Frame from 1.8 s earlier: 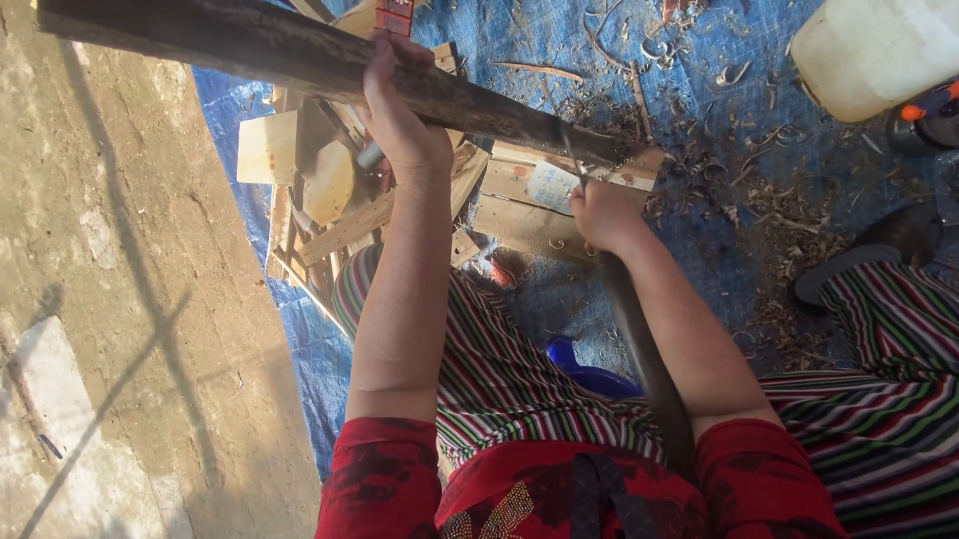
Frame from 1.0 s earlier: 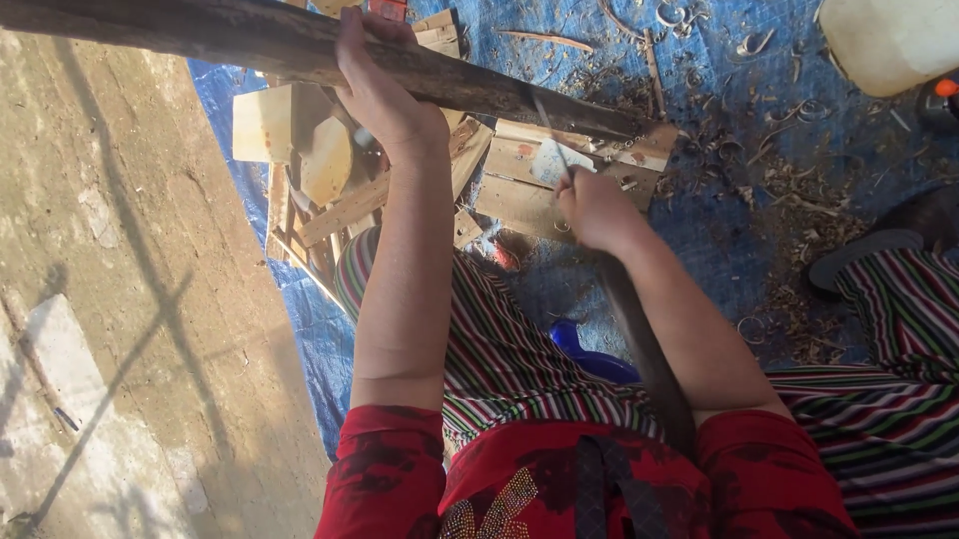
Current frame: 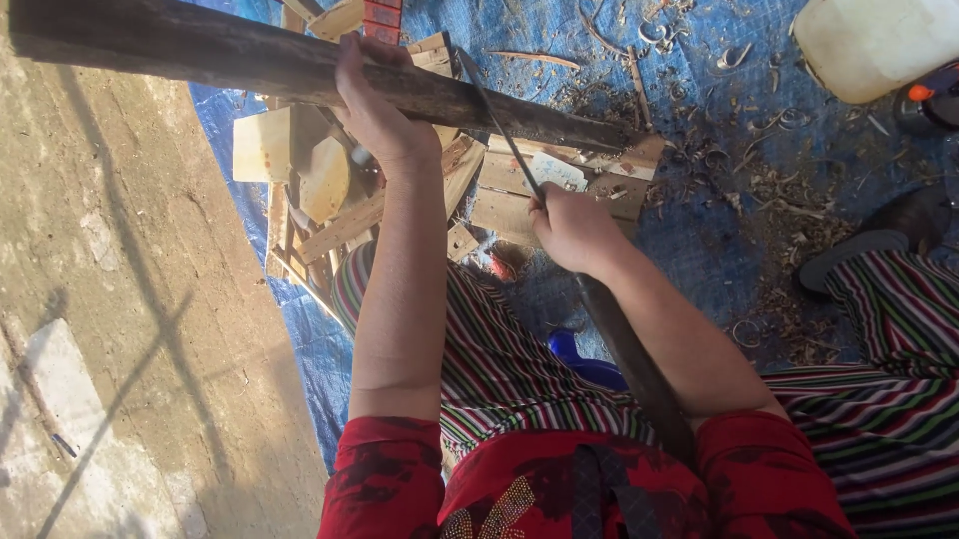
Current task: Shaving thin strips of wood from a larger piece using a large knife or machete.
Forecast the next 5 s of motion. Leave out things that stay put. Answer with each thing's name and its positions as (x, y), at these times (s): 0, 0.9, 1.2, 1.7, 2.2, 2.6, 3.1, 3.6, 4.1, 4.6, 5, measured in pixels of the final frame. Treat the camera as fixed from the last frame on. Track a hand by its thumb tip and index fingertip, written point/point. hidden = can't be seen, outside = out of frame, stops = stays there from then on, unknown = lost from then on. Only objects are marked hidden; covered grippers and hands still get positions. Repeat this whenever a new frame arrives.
long dark wooden plank: (322, 73) (310, 73) (331, 63) (353, 50) (350, 56) (344, 60) (345, 60) (338, 74) (324, 75) (320, 80) (319, 85)
long-handled hooked machete: (589, 281) (648, 250) (602, 287) (615, 275) (638, 253) (637, 249) (651, 244) (636, 241) (643, 239) (655, 241) (647, 241)
left hand: (347, 51)/(373, 56) (320, 51)/(359, 55) (357, 45)/(354, 39) (422, 44)/(352, 48) (428, 44)/(358, 55) (417, 51)/(349, 56) (418, 51)/(356, 57) (385, 51)/(342, 57) (371, 50)/(330, 61) (369, 56)/(331, 70) (369, 55)/(332, 73)
right hand: (540, 214)/(540, 215) (629, 200)/(632, 219) (553, 214)/(558, 213) (571, 207)/(568, 211) (607, 191)/(612, 210) (605, 188)/(605, 199) (627, 197)/(626, 209) (613, 153)/(597, 164) (625, 153)/(613, 166) (641, 163)/(628, 174) (627, 162)/(618, 176)

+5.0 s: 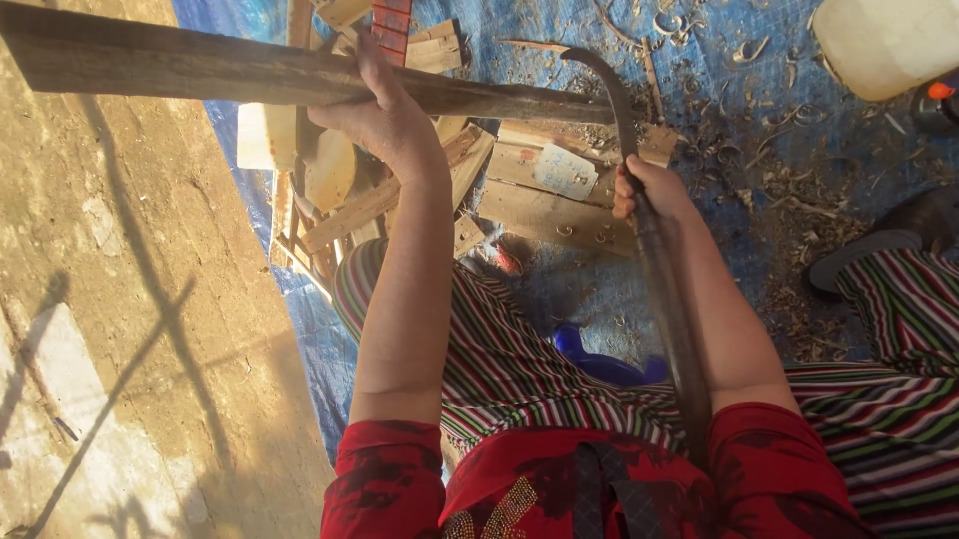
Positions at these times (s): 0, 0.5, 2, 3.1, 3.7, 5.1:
long dark wooden plank: (315, 79) (322, 75) (318, 78) (312, 72) (331, 67) (343, 60)
long-handled hooked machete: (650, 237) (629, 240) (640, 239) (612, 238) (645, 245) (604, 279)
left hand: (366, 48)/(329, 66) (370, 49)/(333, 67) (368, 51)/(329, 70) (360, 45)/(321, 62) (385, 73)/(352, 41) (409, 65)/(388, 14)
right hand: (631, 156)/(622, 170) (595, 156)/(589, 172) (618, 159)/(611, 172) (573, 158)/(566, 175) (621, 181)/(627, 178) (556, 207)/(557, 206)

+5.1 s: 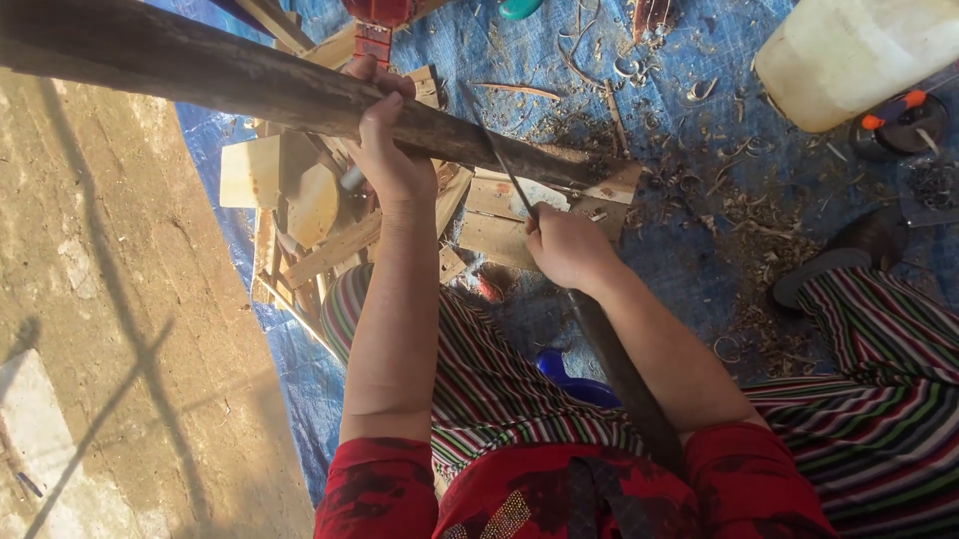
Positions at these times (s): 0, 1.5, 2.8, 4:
long dark wooden plank: (330, 103) (321, 96) (315, 124) (318, 119)
long-handled hooked machete: (584, 301) (605, 263) (628, 259) (592, 260)
left hand: (391, 106)/(371, 62) (344, 90)/(375, 71) (252, 112)/(297, 73) (261, 96)/(296, 46)
right hand: (536, 234)/(536, 233) (560, 191)/(545, 200) (603, 182)/(597, 198) (550, 185)/(544, 204)

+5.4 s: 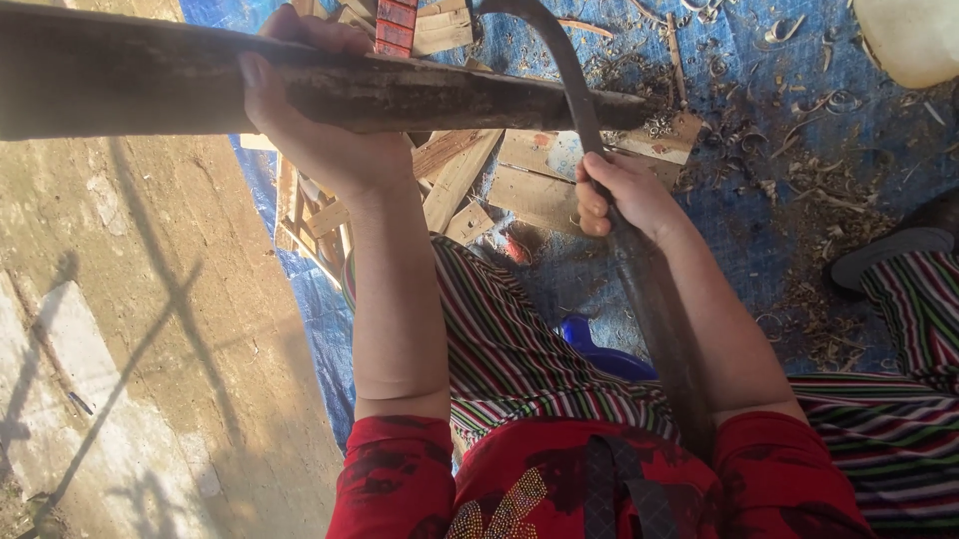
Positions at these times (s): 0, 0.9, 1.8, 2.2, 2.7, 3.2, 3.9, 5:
long dark wooden plank: (322, 88) (314, 89) (329, 84) (341, 89) (347, 83) (337, 83) (330, 81) (340, 76)
long-handled hooked machete: (629, 243) (650, 236) (617, 251) (617, 252) (632, 253) (636, 243) (629, 242) (635, 251)
left hand: (251, 75)/(320, 32) (258, 68)/(280, 17) (257, 64)/(307, 14) (283, 73)/(305, 19) (345, 59)/(316, 26) (325, 54)/(328, 36) (323, 53)/(309, 13) (330, 71)/(325, 21)
right hand: (587, 159)/(581, 178) (623, 150)/(615, 168) (572, 164)/(564, 186) (568, 171)/(563, 191) (596, 181)/(608, 171) (604, 177)/(611, 174) (601, 175)/(602, 172) (604, 175)/(613, 181)

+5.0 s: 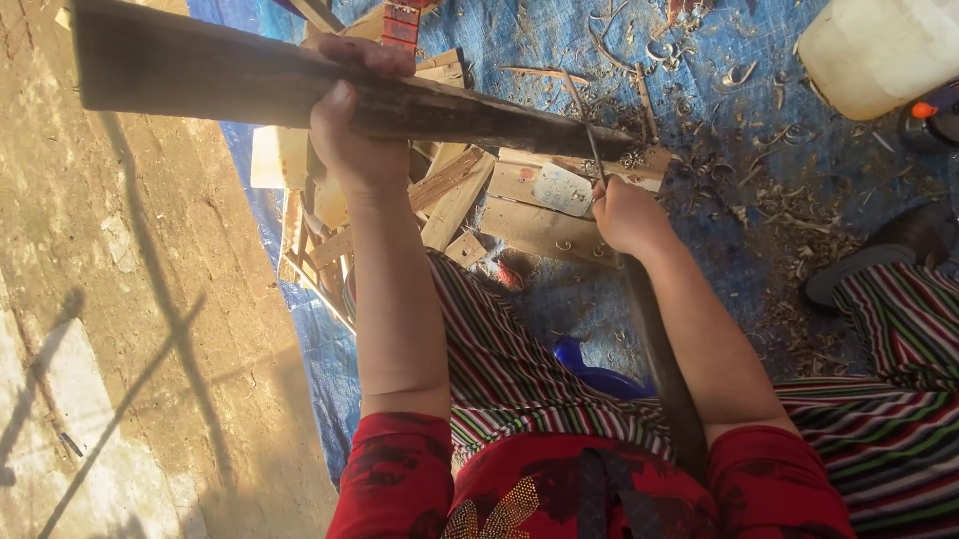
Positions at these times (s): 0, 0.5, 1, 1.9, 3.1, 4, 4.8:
long dark wooden plank: (357, 99) (344, 96) (343, 91) (356, 103) (333, 110) (339, 112) (340, 107)
long-handled hooked machete: (632, 268) (612, 285) (628, 273) (670, 253) (654, 243) stops
left hand: (348, 94)/(345, 51) (335, 95)/(339, 54) (338, 94)/(344, 59) (279, 91)/(278, 59) (257, 92)/(277, 68) (291, 88)/(307, 63) (281, 76)/(322, 65)
right hand: (600, 196)/(610, 202) (577, 213)/(573, 202) (598, 207)/(603, 201) (653, 169)/(641, 175) (632, 162)/(625, 175) stops

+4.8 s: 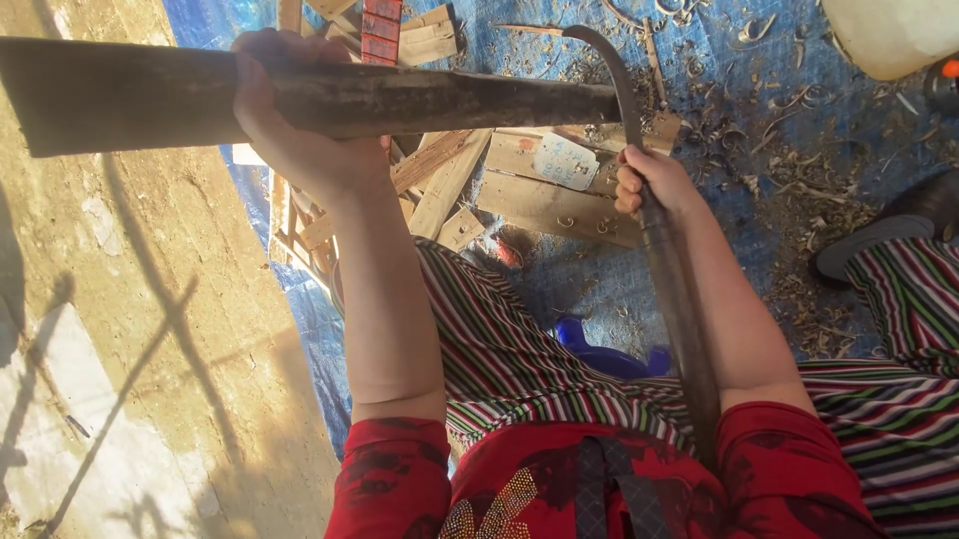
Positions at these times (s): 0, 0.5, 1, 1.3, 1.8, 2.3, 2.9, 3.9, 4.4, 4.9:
long dark wooden plank: (315, 102) (330, 103) (329, 89) (348, 93) (347, 97) (313, 98) (313, 89) (325, 60) (342, 51) (341, 48)
long-handled hooked machete: (656, 234) (636, 235) (633, 243) (591, 258) (604, 256) (634, 244) (635, 241) (619, 282) (616, 306) (616, 292)
left hand: (247, 71)/(292, 57) (262, 73)/(307, 61) (264, 43)/(298, 39) (280, 42)/(317, 45) (316, 70)/(288, 41) (285, 81)/(291, 45) (276, 70)/(273, 44) (341, 44)/(345, 18) (379, 42)/(352, 15) (384, 43)/(370, 10)
right hand: (629, 147)/(622, 158) (594, 156)/(589, 164) (604, 157)/(595, 167) (540, 179)/(533, 190) (554, 181)/(553, 192) (596, 170)/(594, 178) (593, 162)/(590, 171) (579, 200)/(589, 205) (571, 222)/(571, 192) (574, 213)/(571, 195)

